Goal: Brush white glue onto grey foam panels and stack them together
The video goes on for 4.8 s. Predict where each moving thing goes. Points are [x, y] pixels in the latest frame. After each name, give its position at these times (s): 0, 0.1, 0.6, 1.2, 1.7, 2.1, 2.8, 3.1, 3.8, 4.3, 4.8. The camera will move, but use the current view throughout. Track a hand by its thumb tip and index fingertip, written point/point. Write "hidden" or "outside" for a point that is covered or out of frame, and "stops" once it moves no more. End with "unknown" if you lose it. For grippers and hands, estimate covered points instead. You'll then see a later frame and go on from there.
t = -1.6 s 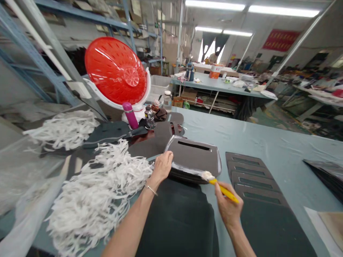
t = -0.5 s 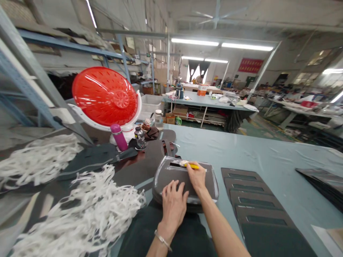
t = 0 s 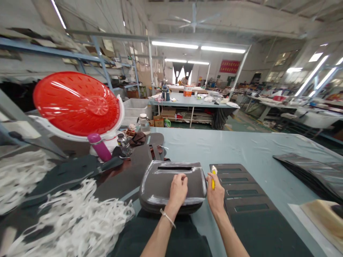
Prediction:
yellow-handled glue brush: [213, 177] [213, 178] [207, 180] [295, 235] [311, 227] [304, 224] [303, 224] [304, 224] [308, 224] [269, 248] outside
grey slotted foam panel: [173, 182] [172, 181] [184, 186] outside outside outside [288, 254] [290, 256] outside outside outside
dark green fabric piece: [161, 238] [161, 238] [161, 238] [161, 238] [161, 238] [161, 238] [161, 238] [161, 238] [161, 238] outside outside
left hand: [186, 178]/[188, 178] [194, 174]/[192, 174] [181, 179]/[184, 173] [235, 242]/[229, 235] [263, 250]/[250, 246] [255, 249]/[248, 245] [248, 246]/[242, 242] [249, 247]/[244, 243] [253, 248]/[252, 249] outside outside
right hand: [209, 177]/[207, 173] [208, 178]/[206, 174] [201, 181]/[201, 182] [281, 234]/[283, 229] [302, 228]/[304, 225] [297, 226]/[298, 223] [296, 225]/[297, 223] [297, 225]/[297, 223] [304, 230]/[298, 223] outside/[262, 255] outside

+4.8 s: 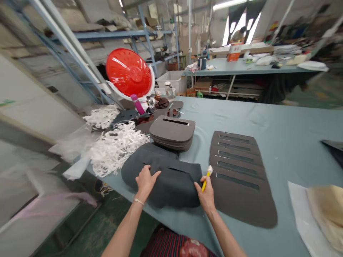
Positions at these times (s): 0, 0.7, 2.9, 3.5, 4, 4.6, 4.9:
yellow-handled glue brush: [206, 179] [290, 226] [205, 143] [156, 109] [192, 120] [146, 129] [179, 140]
dark green fabric piece: [173, 184] [234, 215] hidden hidden [245, 206] stops
left hand: [158, 171]/[151, 166] [210, 195]/[209, 184] [164, 140]/[165, 137] [158, 138]/[159, 131] [159, 136]/[161, 131] [148, 119]/[153, 121] [151, 122]/[154, 122]
right hand: [197, 183]/[201, 182] [277, 224]/[278, 221] [193, 135]/[198, 136] [153, 109]/[155, 110] [191, 119]/[193, 122] [145, 128]/[145, 129] [176, 136]/[180, 138]

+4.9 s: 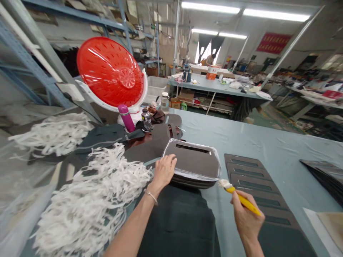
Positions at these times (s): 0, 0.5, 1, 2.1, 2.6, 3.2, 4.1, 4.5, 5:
yellow-handled glue brush: [239, 197] [199, 154] [194, 148] [228, 167] [288, 223] outside outside outside [340, 255]
grey slotted foam panel: [192, 159] [191, 159] [192, 157] [207, 167] outside outside outside outside outside
left hand: [176, 160]/[177, 158] [181, 167]/[181, 161] [182, 167]/[182, 160] [207, 163]/[209, 160] [250, 230]/[244, 213] outside outside/[257, 256] outside outside
right hand: [232, 191]/[233, 189] [200, 152]/[199, 152] [195, 147]/[193, 147] [221, 166]/[218, 166] [284, 225]/[279, 218] outside [325, 256]/[326, 254] stops

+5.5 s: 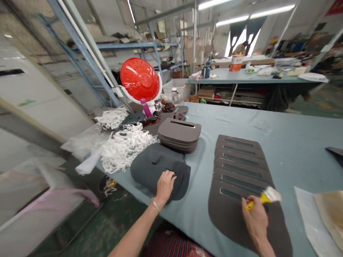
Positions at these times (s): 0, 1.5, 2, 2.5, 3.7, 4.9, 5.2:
yellow-handled glue brush: [263, 199] outside [256, 195] [212, 149] [199, 121] [185, 127] [167, 118]
grey slotted foam panel: [180, 130] [180, 130] [180, 130] [180, 130] [187, 137] stops
dark green fabric piece: [158, 172] [242, 237] [247, 225] hidden hidden hidden hidden
left hand: [175, 177]/[175, 174] [217, 214]/[217, 202] [215, 209]/[216, 206] [172, 144]/[173, 143] [165, 133]/[169, 129] [163, 127]/[165, 125] [162, 128]/[165, 126]
right hand: [242, 199]/[247, 200] outside/[294, 253] unknown

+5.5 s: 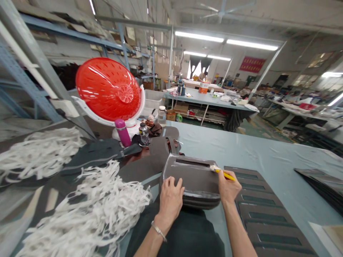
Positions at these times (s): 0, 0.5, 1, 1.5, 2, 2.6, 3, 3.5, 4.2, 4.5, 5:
yellow-handled glue brush: [222, 173] [218, 168] [234, 181] [245, 192] outside outside outside outside outside outside outside
grey slotted foam panel: [192, 178] [192, 176] [191, 175] [220, 203] outside outside outside outside outside outside outside
left hand: [182, 187]/[183, 179] [182, 186]/[182, 179] [216, 174]/[212, 173] [232, 207]/[232, 194] outside outside outside outside outside outside outside
right hand: [219, 169]/[218, 170] [216, 165]/[215, 166] [229, 181]/[226, 175] [242, 190]/[238, 190] unknown

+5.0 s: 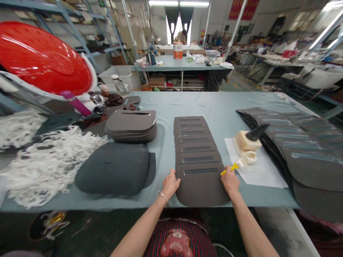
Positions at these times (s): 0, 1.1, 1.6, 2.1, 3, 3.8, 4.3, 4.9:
yellow-handled glue brush: [232, 168] hidden [269, 162] [238, 168] [192, 171] [186, 163] [198, 157] [210, 155]
left hand: [179, 179]/[176, 173] [162, 184]/[160, 189] [167, 181]/[163, 181] [179, 179]/[178, 176] [182, 181]/[183, 176] [181, 177]/[183, 171] [180, 173]/[181, 168] [180, 173]/[181, 168]

